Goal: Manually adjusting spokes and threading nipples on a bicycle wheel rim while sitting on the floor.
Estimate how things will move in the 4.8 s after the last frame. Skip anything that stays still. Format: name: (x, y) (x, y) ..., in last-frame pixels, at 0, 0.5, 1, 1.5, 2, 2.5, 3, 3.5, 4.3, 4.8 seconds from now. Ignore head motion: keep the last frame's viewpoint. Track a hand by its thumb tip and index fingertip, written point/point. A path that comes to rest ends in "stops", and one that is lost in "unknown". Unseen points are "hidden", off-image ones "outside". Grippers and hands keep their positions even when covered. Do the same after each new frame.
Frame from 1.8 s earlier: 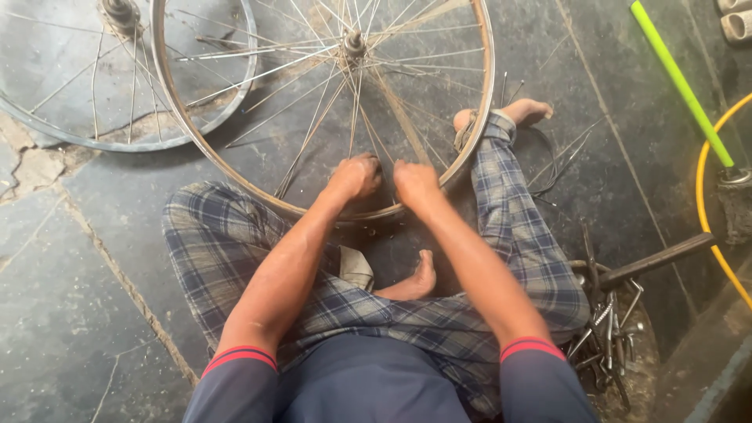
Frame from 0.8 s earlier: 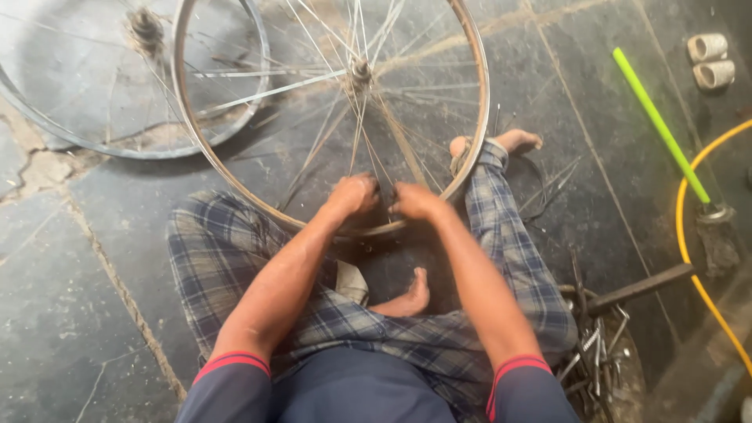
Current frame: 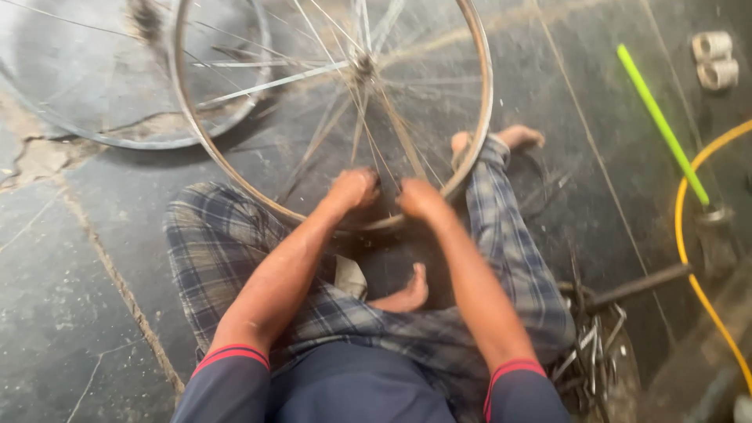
small ring-shaped metal spoke wrench: (398, 190) (397, 190) (399, 189) (395, 189) (393, 186) (395, 185) (399, 188) (431, 217) (404, 235) (402, 237)
left hand: (376, 190)/(372, 181) (373, 188)/(373, 182) (373, 185)/(371, 182) (371, 188)/(371, 182) (375, 188)/(374, 180) (374, 186)/(374, 180) (374, 187)/(371, 181) (373, 192)/(369, 186) (374, 203)/(371, 196) (375, 204)/(371, 197)
right hand: (398, 199)/(401, 193) (395, 202)/(392, 181) (399, 197)/(392, 186) (394, 204)/(399, 190) (399, 192)/(401, 185) (396, 195)/(400, 184) (398, 196)/(402, 189) (437, 207)/(438, 201) (404, 220)/(402, 217) (407, 220)/(402, 220)

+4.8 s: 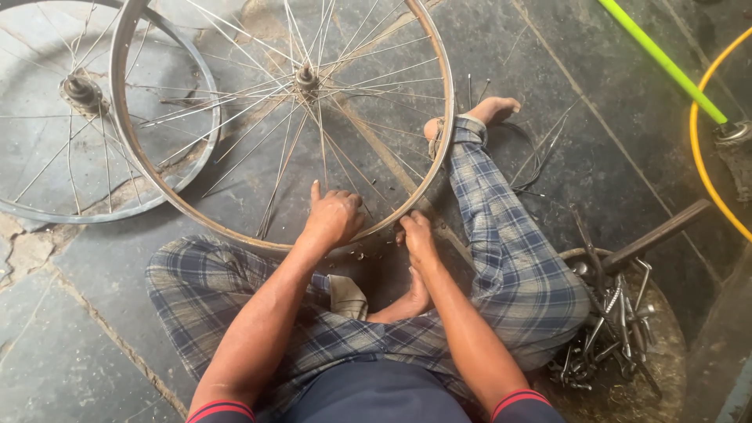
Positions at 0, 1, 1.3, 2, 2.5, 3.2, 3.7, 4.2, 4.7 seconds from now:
left hand: (359, 214)/(355, 206) (356, 218)/(354, 203) (355, 218)/(353, 204) (355, 220)/(353, 205) (355, 218)/(354, 204) (356, 214)/(356, 201) (350, 192)/(346, 180) stops

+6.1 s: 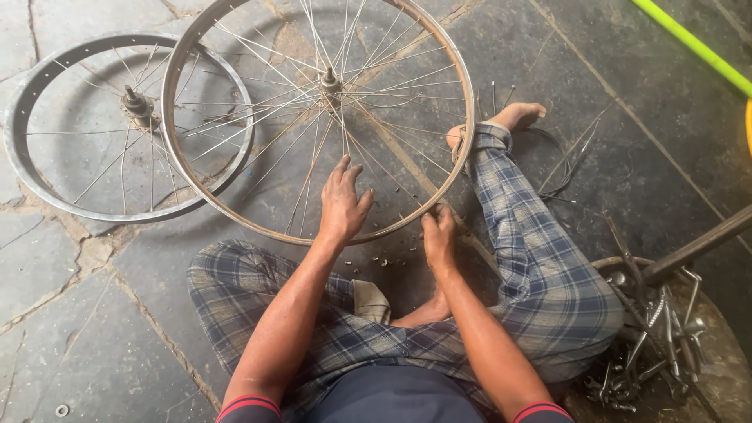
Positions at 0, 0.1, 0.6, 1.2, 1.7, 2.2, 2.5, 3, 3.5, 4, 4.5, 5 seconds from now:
right hand: (426, 215)/(427, 207) (426, 215)/(425, 208) (429, 216)/(429, 212) (423, 216)/(427, 214) (423, 217)/(421, 212) stops

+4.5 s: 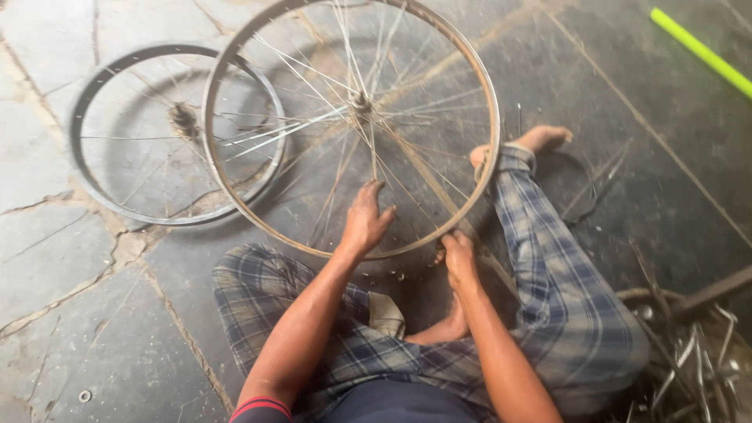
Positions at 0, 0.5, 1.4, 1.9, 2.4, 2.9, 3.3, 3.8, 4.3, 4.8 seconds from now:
rusty spoked bicycle wheel: (355, 114) (353, 116) (353, 111) (384, 181) stops
left hand: (393, 208)/(379, 181) (393, 208)/(379, 180) (392, 207)/(379, 180) (415, 278)/(398, 199) (393, 278)/(378, 218) (232, 265)/(224, 230) (239, 238)/(234, 209) (245, 249)/(239, 223) (267, 248)/(263, 226) (381, 234)/(371, 208)
right hand: (444, 236)/(437, 234) (442, 235)/(443, 232) (440, 236)/(437, 232) (453, 245)/(453, 239) (453, 224)/(451, 223) (463, 215)/(459, 213) (465, 211)/(463, 209) (465, 208)/(463, 206) (462, 205)/(460, 203) (466, 211)/(464, 210)

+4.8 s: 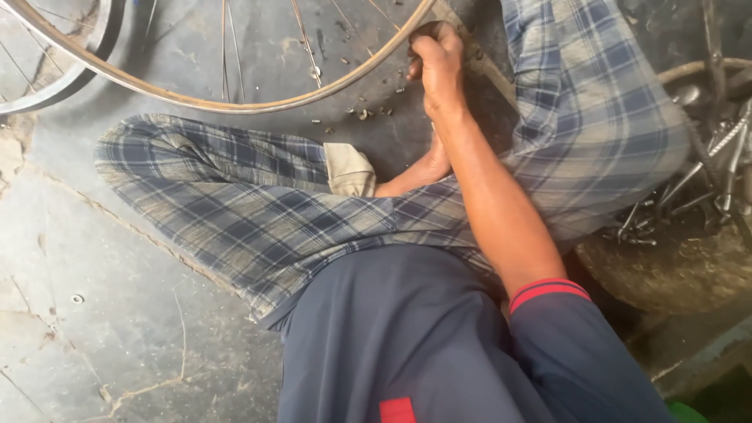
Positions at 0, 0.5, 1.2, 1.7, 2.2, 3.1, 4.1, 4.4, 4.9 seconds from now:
rusty spoked bicycle wheel: (233, 21) (233, 21) outside outside outside outside outside stops
small ring-shaped metal spoke wrench: hidden hidden (397, 111) (408, 113) (421, 126) (397, 92) (356, 93) (349, 100) (347, 90)
left hand: (253, 133)/(220, 84) (176, 100)/(133, 48) (334, 111)/(331, 86) (339, 118)/(336, 100) (316, 109)/(307, 97) (318, 94)/(309, 72) (300, 52)/(310, 44) stops
right hand: (419, 40)/(416, 39) (400, 93)/(402, 89) (397, 84)/(398, 79) (403, 87)/(406, 84) (419, 125)/(443, 100) (396, 85)/(386, 71) (347, 99)/(360, 87) (343, 113)/(355, 84) (340, 103)/(358, 84)

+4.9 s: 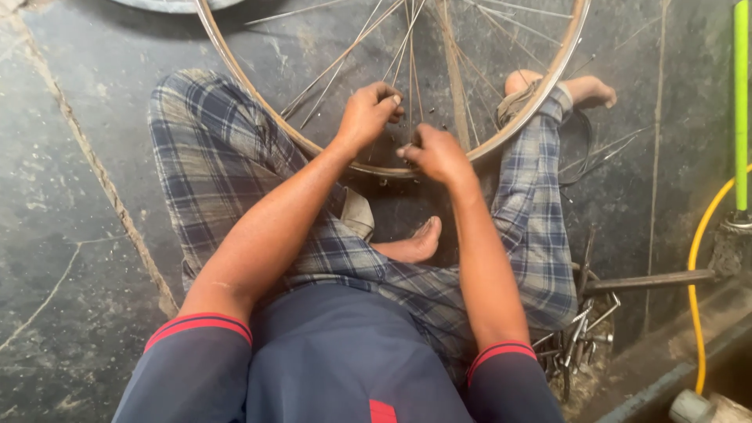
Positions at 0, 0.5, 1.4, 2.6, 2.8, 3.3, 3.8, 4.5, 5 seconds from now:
rusty spoked bicycle wheel: (397, 26) (402, 20) outside outside outside outside outside outside outside
right hand: (402, 154)/(417, 149) (393, 154)/(415, 152) (415, 157)/(399, 132) (402, 143)/(411, 133) (413, 147)/(404, 142) (409, 150)/(400, 131) (416, 148)/(404, 140) (412, 144)/(409, 138) (406, 143)/(402, 122)

